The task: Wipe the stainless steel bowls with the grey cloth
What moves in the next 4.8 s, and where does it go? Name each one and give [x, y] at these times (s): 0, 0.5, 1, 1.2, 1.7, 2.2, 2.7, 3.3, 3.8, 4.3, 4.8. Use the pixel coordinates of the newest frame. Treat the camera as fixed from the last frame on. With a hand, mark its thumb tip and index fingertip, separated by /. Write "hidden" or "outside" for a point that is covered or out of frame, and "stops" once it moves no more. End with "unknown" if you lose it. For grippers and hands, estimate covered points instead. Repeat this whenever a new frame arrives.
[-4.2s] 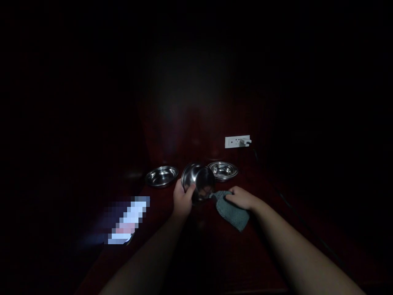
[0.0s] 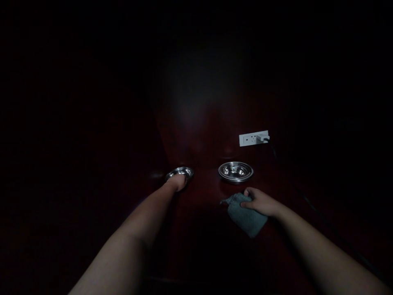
grey cloth: [246, 215] [241, 201] [248, 184] [257, 180] [246, 186] [249, 187] [250, 187] [251, 188] [250, 191] [244, 196] [237, 219]
stainless steel bowl: [180, 174] [181, 173] [209, 183] [229, 188] [226, 188] [230, 192] [232, 192] [230, 192] [229, 191] [232, 190] [224, 193]
left hand: [187, 182]/[186, 182] [181, 173]/[181, 172] [198, 171]/[200, 172] [210, 178]/[213, 179] [207, 179]/[209, 177] [208, 180]/[214, 181] [208, 181]/[214, 182] [207, 181]/[214, 182] [207, 180]/[213, 180] [214, 182]/[224, 189] [213, 188]/[220, 191]
right hand: [241, 204]/[245, 199] [243, 197]/[242, 189] [259, 176]/[255, 169] [262, 172]/[258, 167] [251, 179]/[248, 180] [252, 178]/[248, 184] [253, 178]/[249, 176] [250, 178]/[248, 183] [252, 177]/[247, 184] [252, 185]/[256, 196] [236, 199]/[245, 208]

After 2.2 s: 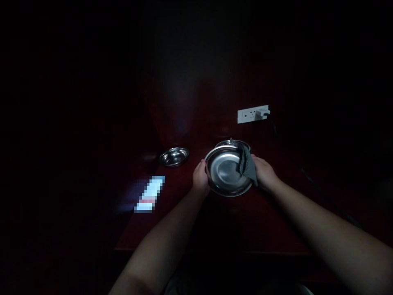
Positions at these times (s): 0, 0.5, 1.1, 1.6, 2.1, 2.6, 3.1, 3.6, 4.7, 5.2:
grey cloth: [247, 165] [248, 164] [249, 166] [248, 169] [243, 173] [235, 195] [236, 170] [237, 173] [255, 149] [228, 181]
left hand: [205, 160]/[211, 161] [205, 161]/[211, 162] [204, 161]/[210, 162] [203, 160]/[210, 160] [211, 162]/[221, 169] [210, 168]/[218, 171] [216, 173]/[218, 164] [212, 171]/[213, 163] [214, 169]/[215, 160] [214, 168]/[215, 160]
right hand: [250, 156]/[245, 162] [252, 156]/[247, 154] [249, 155]/[246, 162] [251, 155]/[245, 162] [252, 162]/[256, 173] [235, 177]/[243, 185] [240, 169]/[240, 162] [228, 193]/[228, 179] [257, 157]/[251, 150] [241, 188]/[228, 183]

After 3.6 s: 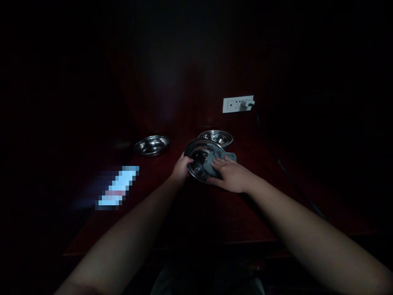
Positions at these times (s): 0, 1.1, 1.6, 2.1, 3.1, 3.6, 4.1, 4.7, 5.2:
grey cloth: [217, 162] [236, 137] [207, 170] [208, 169] [210, 165] [205, 162] [212, 160] [208, 163] [206, 162]
stainless steel bowl: [204, 161] [210, 164] [209, 163] [209, 161] [209, 155] [199, 148] [202, 149] [207, 145] [206, 145]
left hand: [192, 160]/[194, 151] [194, 157]/[196, 148] [194, 157]/[196, 148] [194, 156]/[196, 148] [201, 158]/[202, 150] [194, 157]/[193, 151] [190, 156]/[192, 151] [202, 160]/[204, 152] [201, 159]/[204, 154]
right hand: [207, 182]/[208, 168] [238, 145]/[233, 138] [220, 177]/[208, 172] unknown

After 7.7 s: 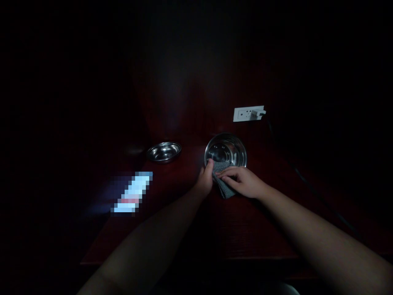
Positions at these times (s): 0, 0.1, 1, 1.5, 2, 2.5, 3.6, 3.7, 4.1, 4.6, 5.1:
grey cloth: [224, 179] [226, 180] [227, 182] [227, 182] [228, 182] [229, 182] [229, 181] [229, 181] [230, 180] [231, 175] [231, 173]
right hand: [222, 179]/[215, 179] [224, 177]/[218, 179] [224, 181]/[222, 181] [224, 180]/[222, 181] [224, 180]/[222, 181] [225, 179]/[222, 180] [226, 177]/[224, 179] [226, 177]/[224, 179] [228, 176]/[224, 177] [239, 162]/[241, 158] [238, 163]/[247, 165]

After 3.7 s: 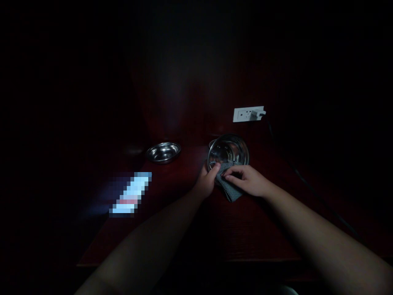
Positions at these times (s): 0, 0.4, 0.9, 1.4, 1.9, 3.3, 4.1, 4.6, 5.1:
grey cloth: [229, 182] [229, 180] [230, 176] [231, 174] [229, 174] [233, 177] [232, 174] [228, 172] [224, 173]
stainless steel bowl: [228, 159] [229, 158] [225, 154] [224, 153] [222, 154] [229, 156] [229, 153] [223, 152] [222, 152]
left hand: [218, 165]/[218, 161] [227, 177]/[224, 160] [221, 176]/[220, 162] [220, 175]/[218, 164] [219, 174]/[217, 163] [226, 173]/[219, 160] [228, 174]/[221, 159] [225, 175]/[221, 162] [220, 173]/[216, 161]
right hand: [226, 178]/[223, 179] [227, 177]/[224, 177] [239, 162]/[241, 158] [238, 164]/[247, 165] [239, 162]/[240, 159] [236, 164]/[241, 158] [238, 161]/[240, 157] [240, 159]/[246, 151] [224, 181]/[218, 171]

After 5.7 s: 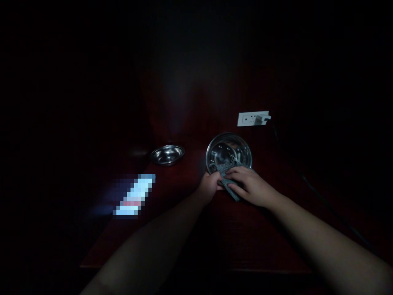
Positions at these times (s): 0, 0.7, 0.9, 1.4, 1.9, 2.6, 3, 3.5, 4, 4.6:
grey cloth: [228, 180] [234, 183] [234, 184] [231, 192] [240, 189] [240, 198] [238, 197] [236, 191] stops
stainless steel bowl: [228, 157] [234, 158] [235, 158] [235, 162] [240, 163] [238, 164] [237, 164] [235, 164] [235, 164] [235, 158]
left hand: [223, 178]/[223, 171] [231, 183]/[227, 166] [233, 185]/[233, 170] [230, 184]/[229, 169] [235, 186]/[232, 169] [239, 179]/[234, 169] [236, 176]/[232, 167] [235, 176]/[230, 166] [233, 175]/[229, 166] [231, 172]/[230, 164]
right hand: [230, 186]/[224, 179] [232, 180]/[231, 182] [231, 178]/[231, 181] [226, 181]/[226, 183] [234, 178]/[236, 178] [230, 180]/[229, 183] [229, 182]/[229, 185] [231, 179]/[230, 180] [231, 180]/[230, 181] [231, 181]/[226, 181]

